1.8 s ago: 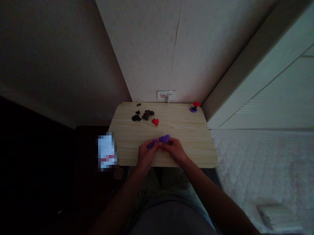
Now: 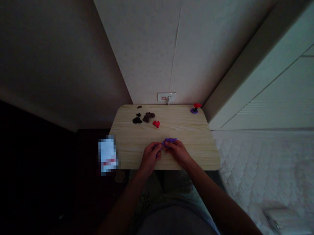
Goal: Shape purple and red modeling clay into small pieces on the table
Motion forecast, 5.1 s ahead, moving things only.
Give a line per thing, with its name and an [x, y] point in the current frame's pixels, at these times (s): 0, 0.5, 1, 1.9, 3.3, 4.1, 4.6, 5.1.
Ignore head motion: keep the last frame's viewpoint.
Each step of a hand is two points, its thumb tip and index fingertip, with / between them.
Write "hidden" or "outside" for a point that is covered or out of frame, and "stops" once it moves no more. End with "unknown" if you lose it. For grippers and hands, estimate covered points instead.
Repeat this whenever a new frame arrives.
larger purple clay lump: [170, 141] [168, 142] [169, 142] [171, 135] stops
smaller purple clay piece: [155, 148] [155, 147] [160, 150] [155, 148] [157, 144] [162, 145] [160, 143] [159, 144]
left hand: [163, 144]/[161, 146] [164, 144]/[163, 146] [163, 143]/[162, 147] [154, 144]/[156, 140] [163, 142]/[162, 144] [163, 144]/[162, 147] [164, 144]/[163, 148] unknown
right hand: [165, 143]/[165, 143] [162, 146]/[164, 145] [164, 144]/[164, 144] [171, 137]/[176, 128] [162, 144]/[164, 144] [164, 144]/[164, 147] stops

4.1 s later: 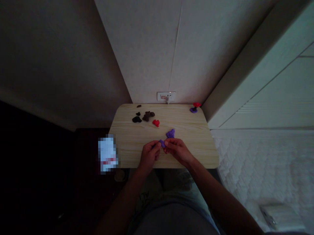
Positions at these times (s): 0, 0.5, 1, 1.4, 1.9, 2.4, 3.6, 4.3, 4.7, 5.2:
right hand: [164, 143]/[164, 146] [164, 142]/[165, 143] [164, 141]/[165, 144] [162, 145]/[162, 142] [162, 144]/[161, 145] [162, 143]/[163, 145] [164, 140]/[164, 142] [161, 141]/[161, 142] [162, 143]/[161, 138] [162, 146]/[161, 146]

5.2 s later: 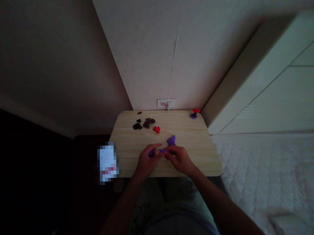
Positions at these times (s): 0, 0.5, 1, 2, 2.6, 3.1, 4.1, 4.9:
left hand: [163, 152]/[161, 145] [161, 149]/[162, 151] [163, 151]/[164, 151] [161, 150]/[165, 149] [163, 148]/[162, 153] [162, 150]/[160, 155] [160, 148]/[158, 154] [160, 146]/[159, 148]
right hand: [163, 153]/[162, 154] [164, 151]/[162, 152] [165, 148]/[164, 148] [163, 152]/[161, 147] [162, 153]/[160, 150] [162, 153]/[157, 153] [161, 154]/[158, 149] [161, 150]/[159, 150]

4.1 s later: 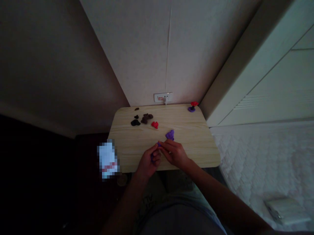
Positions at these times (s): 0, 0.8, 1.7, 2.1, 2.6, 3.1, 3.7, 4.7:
smaller purple clay piece: [159, 146] [158, 143] [154, 153] [161, 148] [151, 149] [158, 150] [158, 149] [156, 148]
left hand: [159, 143]/[157, 148] [158, 140]/[158, 142] [163, 149]/[165, 148] [164, 149]/[164, 145] [150, 145]/[154, 141] [157, 145]/[159, 142] [158, 146]/[158, 144] [164, 146]/[161, 146]
right hand: [160, 149]/[156, 144] [160, 144]/[158, 145] [160, 145]/[164, 159] [168, 138]/[163, 157] [167, 138]/[165, 140] [155, 153]/[155, 150] [160, 150]/[158, 147] [163, 143]/[163, 146]

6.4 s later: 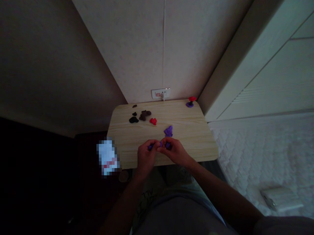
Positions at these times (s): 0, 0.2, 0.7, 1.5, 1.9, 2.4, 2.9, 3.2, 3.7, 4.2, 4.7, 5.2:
smaller purple clay piece: [156, 146] [157, 145] [154, 143] [157, 143] [155, 141] [157, 141] [157, 140] [156, 140] [158, 140] [159, 141] [154, 144] [154, 139]
left hand: [159, 142]/[160, 144] [161, 142]/[160, 145] [160, 143]/[159, 142] [159, 141]/[160, 143] [160, 141]/[160, 142] [160, 140]/[160, 143] [158, 141]/[158, 142] [158, 141]/[158, 142] [159, 141]/[158, 142] [159, 141]/[158, 142] [159, 143]/[156, 138] [156, 138]/[156, 138]
right hand: [157, 148]/[161, 148] [158, 147]/[160, 148] [159, 143]/[159, 146] [161, 141]/[161, 145] [160, 140]/[161, 142] [158, 137]/[159, 141] [158, 142]/[159, 141] [157, 144]/[159, 144] [160, 140]/[160, 145] [158, 145]/[157, 140] [159, 144]/[158, 146] [160, 139]/[161, 139]

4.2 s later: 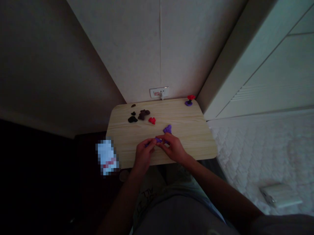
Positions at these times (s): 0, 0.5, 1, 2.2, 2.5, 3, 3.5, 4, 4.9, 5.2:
smaller purple clay piece: [158, 140] [153, 143] [153, 138] [157, 138] [159, 139] [156, 141] [153, 143] [151, 145] [150, 143] hidden
left hand: [157, 140]/[157, 141] [158, 142]/[155, 137] [155, 137]/[155, 136] [159, 138]/[159, 138] [159, 139]/[159, 139] [162, 139]/[163, 142] [152, 137]/[153, 139] [153, 137]/[154, 140] [151, 137]/[157, 135] [159, 138]/[159, 140]
right hand: [157, 144]/[155, 139] [158, 143]/[157, 145] [159, 138]/[160, 138] [161, 135]/[160, 137] [158, 142]/[158, 139] [161, 140]/[162, 141] [174, 128]/[179, 136] [172, 127]/[174, 128] [159, 145]/[159, 147] [162, 136]/[164, 142]

